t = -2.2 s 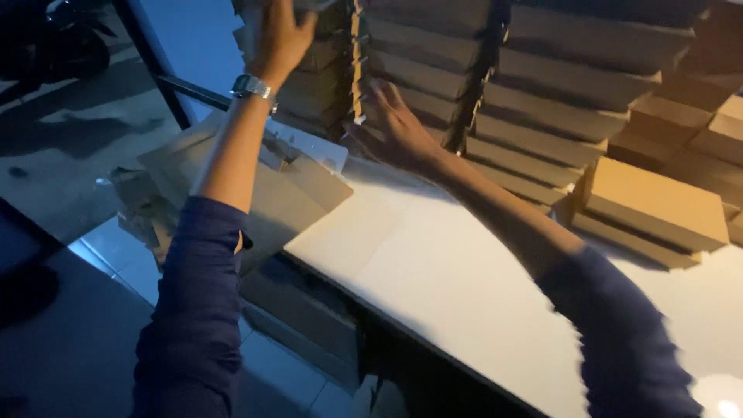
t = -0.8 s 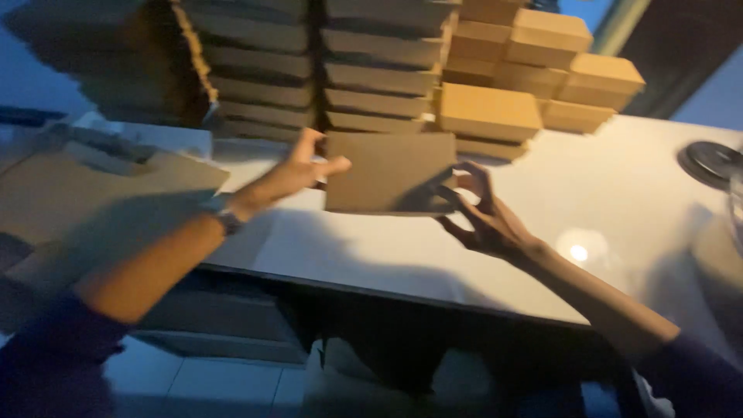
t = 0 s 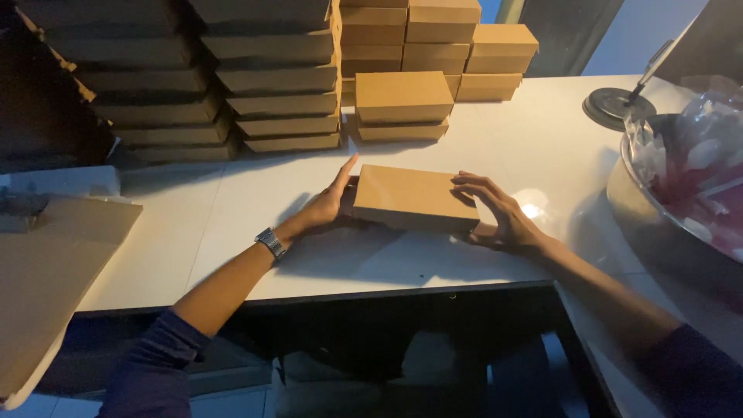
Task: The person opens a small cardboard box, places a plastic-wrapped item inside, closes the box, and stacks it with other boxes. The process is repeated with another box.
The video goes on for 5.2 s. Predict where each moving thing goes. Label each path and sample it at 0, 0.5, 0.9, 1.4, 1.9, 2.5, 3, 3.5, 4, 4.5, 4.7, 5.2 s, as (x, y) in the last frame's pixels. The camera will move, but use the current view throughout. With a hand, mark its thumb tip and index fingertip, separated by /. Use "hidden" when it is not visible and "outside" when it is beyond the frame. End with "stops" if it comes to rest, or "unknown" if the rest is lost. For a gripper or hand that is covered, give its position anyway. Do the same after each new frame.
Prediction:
small brown cardboard box: (414, 199) (431, 198) (423, 187) (450, 220) stops
left hand: (364, 218)/(357, 155) (378, 232)/(368, 170) (386, 224)/(356, 165) (595, 397)/(607, 362) outside outside outside outside outside outside outside (266, 188)/(246, 211)
right hand: (458, 240)/(453, 190) (508, 178)/(489, 171) (467, 203)/(467, 173) (565, 121)/(524, 152) (568, 126)/(546, 154) (560, 126)/(539, 157) (558, 128)/(540, 160) (568, 128)/(547, 155) (561, 134)/(545, 158) (566, 130)/(548, 157) (564, 130)/(548, 155) (594, 59)/(558, 102)

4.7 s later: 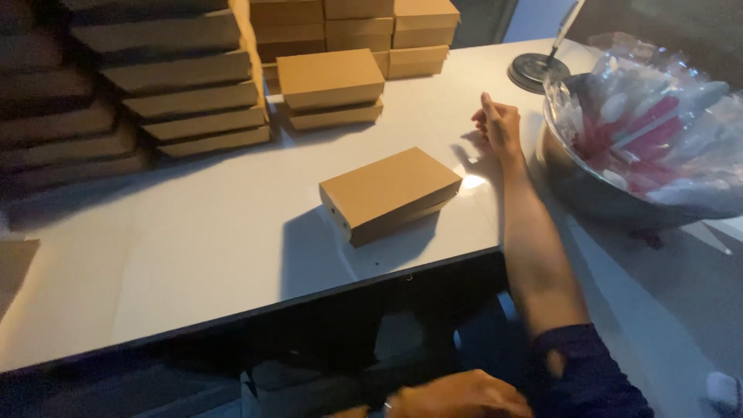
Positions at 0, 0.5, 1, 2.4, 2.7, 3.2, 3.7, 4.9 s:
left hand: outside (180, 189)/(161, 219) (80, 194)/(81, 206) (62, 208)/(61, 228) (63, 207)/(65, 224) (65, 206)/(66, 226) (76, 200)/(76, 216) (69, 202)/(67, 222)
right hand: (485, 91)/(474, 117) (500, 12)/(473, 61) outside outside outside outside outside outside

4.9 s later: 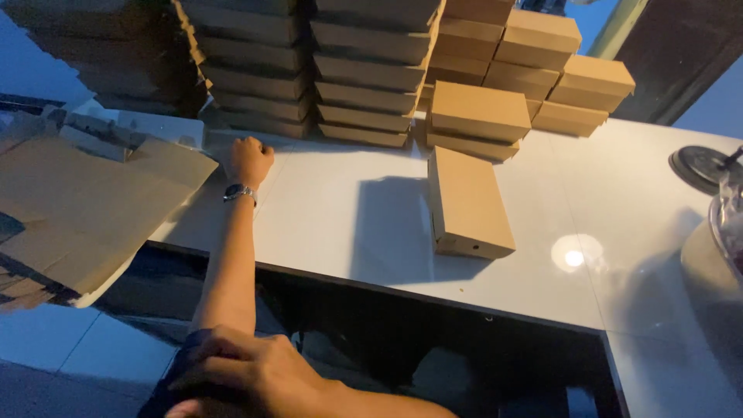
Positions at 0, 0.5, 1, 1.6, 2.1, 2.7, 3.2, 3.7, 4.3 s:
small brown cardboard box: (469, 203) (469, 203) (469, 203) (486, 204) (506, 233) (458, 179) (470, 191) stops
left hand: (264, 149)/(258, 163) (292, 140)/(288, 158) (440, 166)/(449, 147) (449, 199)/(446, 142) (464, 235)/(463, 177) (420, 155)/(400, 135) (443, 159)/(431, 141) (449, 160)/(454, 154) (452, 160)/(458, 156)
right hand: (207, 398)/(194, 374) (371, 323)/(372, 314) (501, 258)/(525, 208) (524, 248)/(532, 206) (571, 214)/(554, 200) outside outside outside outside

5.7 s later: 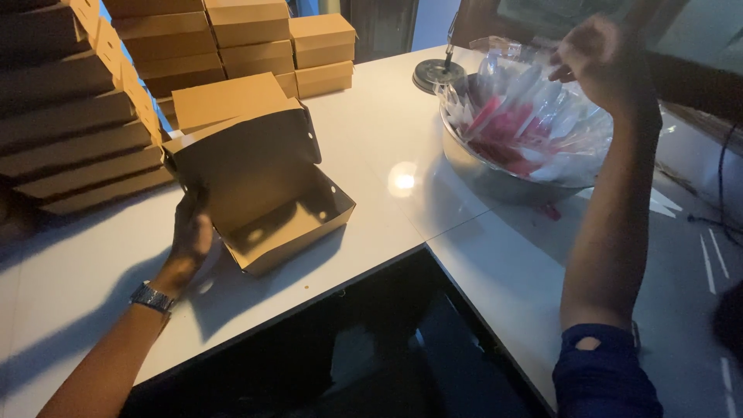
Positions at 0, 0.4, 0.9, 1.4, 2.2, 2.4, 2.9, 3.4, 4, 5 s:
small brown cardboard box: (262, 190) (260, 190) (266, 192) (262, 191) (269, 198) (272, 242) stops
plastic-wrapped spoon with pink napkin: (528, 99) (526, 89) (492, 103) (316, 145) (274, 181) (305, 163) (291, 118) (277, 168) stops
left hand: (205, 185)/(220, 175) (204, 181)/(218, 173) (206, 185)/(226, 183) (195, 189)/(176, 170) (246, 212)/(263, 205) (244, 212)/(265, 195) (207, 186)/(225, 196) (225, 170)/(239, 183) (216, 175)/(223, 169) (232, 185)/(228, 166)
right hand: (565, 47)/(564, 47) (577, 26)/(575, 29) (490, 103)/(495, 75) (331, 134)/(327, 93) (289, 163)/(290, 159) (313, 134)/(316, 128) (326, 101)/(321, 96) (302, 161)/(301, 163) (305, 158)/(302, 166) (308, 162)/(312, 158)

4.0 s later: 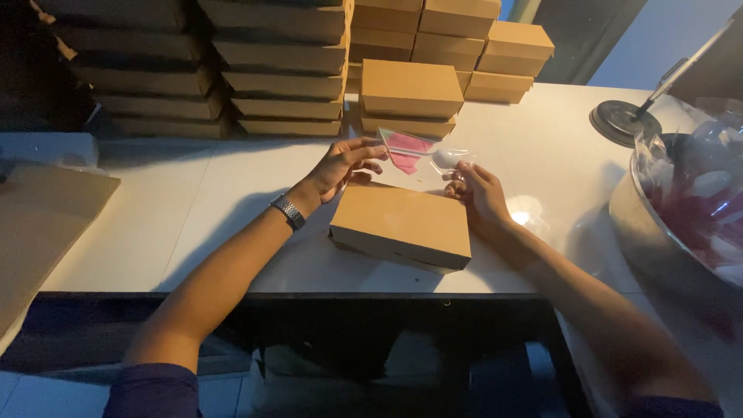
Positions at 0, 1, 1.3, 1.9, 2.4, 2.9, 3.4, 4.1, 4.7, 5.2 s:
small brown cardboard box: (401, 226) (401, 226) (401, 226) (401, 226) (430, 233) (418, 229) (448, 206) (434, 199) (420, 183) (421, 169)
plastic-wrapped spoon with pink napkin: (425, 157) (429, 159) (425, 161) (418, 167) (478, 127) (484, 304) (432, 269) (449, 211) (413, 225) (413, 200)
left hand: (382, 148)/(386, 144) (385, 161)/(388, 143) (381, 169)/(387, 148) (380, 156)/(386, 152) (368, 223)/(409, 185) (393, 206)/(406, 199) (380, 213)/(418, 181) (387, 155)/(393, 165) (376, 146)/(378, 159) (376, 139)/(373, 122)
right hand: (460, 161)/(452, 167) (463, 166)/(467, 163) (457, 175)/(464, 163) (448, 173)/(449, 161) (502, 134)/(514, 121) (507, 255)/(464, 226) (459, 260)/(431, 250) (435, 210)/(439, 180) (452, 220)/(451, 215) (481, 152)/(480, 151)

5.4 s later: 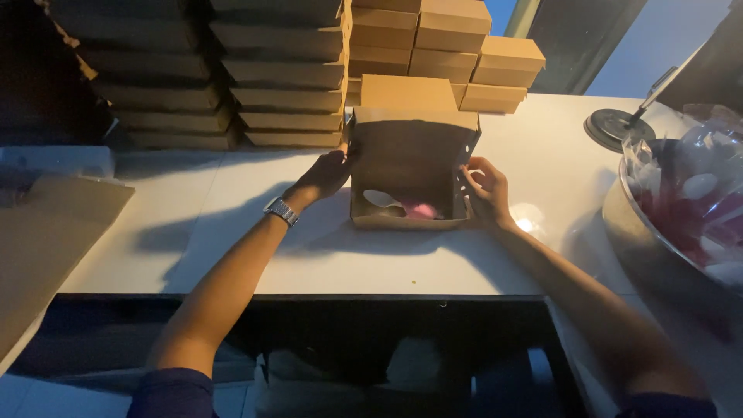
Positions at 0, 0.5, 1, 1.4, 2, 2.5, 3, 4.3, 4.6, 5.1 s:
small brown cardboard box: (412, 172) (411, 175) (406, 181) (394, 179) (428, 177) (427, 178) (396, 144) (370, 118) (373, 122) (357, 125)
left hand: (369, 150)/(354, 166) (364, 156)/(361, 146) (340, 151)/(359, 144) (351, 154)/(369, 146) (394, 208)/(403, 153) (396, 202)/(401, 154) (386, 149)/(384, 136) (342, 124)/(374, 133) (343, 116)/(376, 119) (331, 125)/(372, 142)
right hand: (461, 164)/(461, 164) (462, 160)/(460, 156) (452, 170)/(450, 153) (443, 219)/(443, 162) (470, 182)/(485, 152) (468, 178)/(478, 158) (393, 203)/(417, 142) (374, 170)/(374, 127) (372, 165)/(373, 126) (358, 165)/(353, 155)

